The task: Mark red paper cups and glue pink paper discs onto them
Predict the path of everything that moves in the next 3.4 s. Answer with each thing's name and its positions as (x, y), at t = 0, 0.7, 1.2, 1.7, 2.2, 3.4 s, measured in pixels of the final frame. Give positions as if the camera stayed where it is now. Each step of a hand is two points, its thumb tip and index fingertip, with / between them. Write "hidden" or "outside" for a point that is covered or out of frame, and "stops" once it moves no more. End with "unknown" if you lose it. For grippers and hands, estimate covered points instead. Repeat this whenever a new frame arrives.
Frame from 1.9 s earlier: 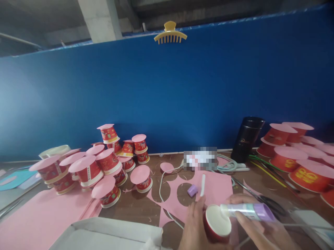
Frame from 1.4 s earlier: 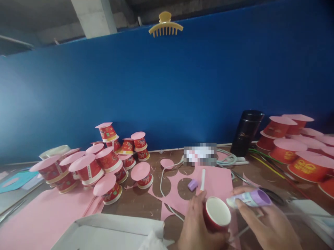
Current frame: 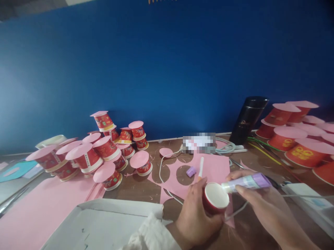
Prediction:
left hand: (221, 214)/(205, 179) (218, 213)/(205, 178) (235, 234)/(201, 175) (226, 216)/(204, 176) (226, 222)/(203, 175) (220, 213)/(206, 179)
right hand: (237, 183)/(232, 179) (236, 183)/(231, 183) (237, 184)/(234, 179) (235, 184)/(232, 182) (236, 181)/(233, 171) (231, 185)/(232, 177)

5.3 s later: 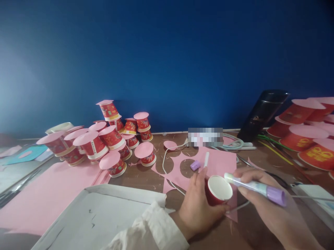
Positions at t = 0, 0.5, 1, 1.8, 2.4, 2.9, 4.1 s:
purple and white glue stick: hidden (251, 191) (247, 184) (250, 187) (245, 184) (256, 183) (262, 180)

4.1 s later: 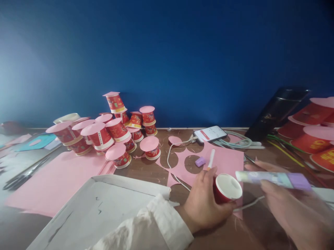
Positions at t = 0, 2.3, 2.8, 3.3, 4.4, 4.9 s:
red paper cup with white interior: (227, 189) (229, 188) (227, 188) (226, 185) stops
purple and white glue stick: (273, 180) (266, 170) (258, 171) (267, 169) hidden (253, 173)
left hand: (236, 206)/(218, 168) (241, 212)/(218, 164) (247, 220)/(214, 163) (231, 204)/(224, 169) (235, 202)/(215, 162) (233, 202)/(213, 161)
right hand: (258, 174)/(254, 164) (267, 167)/(253, 159) (249, 172)/(248, 162) (259, 169)/(255, 158) unknown

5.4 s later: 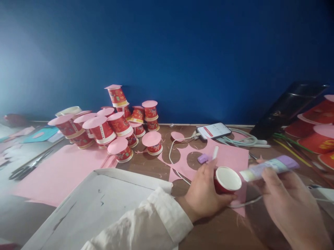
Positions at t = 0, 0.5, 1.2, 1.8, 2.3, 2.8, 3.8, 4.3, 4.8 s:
red paper cup with white interior: (227, 181) (227, 181) (232, 186) (235, 191) (225, 179) stops
purple and white glue stick: (269, 169) (266, 173) (261, 175) (244, 181) (265, 168) (258, 172) (251, 176) (258, 166) (271, 166)
left hand: (237, 200)/(221, 160) (238, 200)/(220, 162) (239, 203)/(226, 163) (240, 206)/(230, 166) (234, 196)/(219, 160) stops
right hand: (260, 168)/(254, 163) (262, 171)/(255, 163) (261, 180)/(248, 165) (249, 182)/(239, 170) (264, 169)/(262, 160) (255, 178)/(250, 172) (249, 184)/(241, 169) (253, 176)/(251, 173) (264, 169)/(259, 163)

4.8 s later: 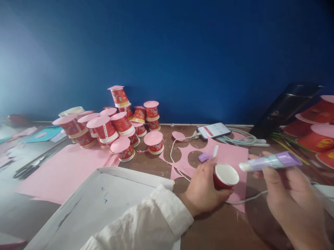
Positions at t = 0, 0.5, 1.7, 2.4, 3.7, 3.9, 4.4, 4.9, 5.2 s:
red paper cup with white interior: (225, 177) (226, 178) (228, 179) (224, 176) (224, 179) (223, 178) (220, 173) stops
purple and white glue stick: (269, 162) (256, 170) (260, 165) (261, 162) (257, 166) (259, 171) (262, 181) (262, 183) (264, 182)
left hand: (233, 192)/(220, 160) (233, 192)/(226, 166) (235, 194)/(222, 160) (236, 197)/(220, 155) (242, 205)/(215, 156) (235, 198)/(214, 155) (229, 188)/(216, 155) (228, 189)/(210, 153) (224, 184)/(216, 155)
right hand: (262, 166)/(258, 160) (248, 176)/(240, 163) (255, 170)/(249, 161) (259, 166)/(253, 160) (250, 172)/(245, 161) (244, 174)/(242, 162) (247, 178)/(242, 169) (247, 182)/(245, 170) (248, 178)/(246, 170)

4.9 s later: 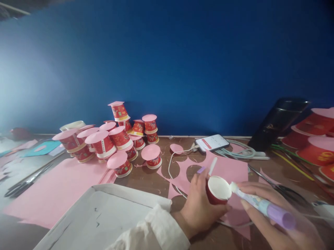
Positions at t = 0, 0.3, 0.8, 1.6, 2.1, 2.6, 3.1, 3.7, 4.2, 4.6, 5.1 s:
red paper cup with white interior: (218, 190) (218, 190) (218, 189) (211, 183) (212, 184) (212, 185) stops
purple and white glue stick: (262, 205) (264, 203) (263, 199) (253, 176) (239, 173) (236, 175) (238, 174) (237, 176) (243, 172) (246, 173) (246, 173)
left hand: (229, 210)/(208, 168) (224, 204)/(214, 171) (226, 206)/(212, 170) (217, 199)/(205, 164) (215, 198)/(205, 164) (216, 198)/(203, 165) (218, 200)/(207, 165) stops
right hand: (246, 202)/(243, 189) (247, 199)/(245, 189) (248, 195)/(247, 188) (243, 177)/(237, 169) (230, 179)/(229, 173) (231, 176)/(231, 172) (230, 168)/(232, 176) (227, 167)/(233, 179) (232, 167)/(237, 175) (230, 170)/(234, 169) (228, 171)/(233, 171)

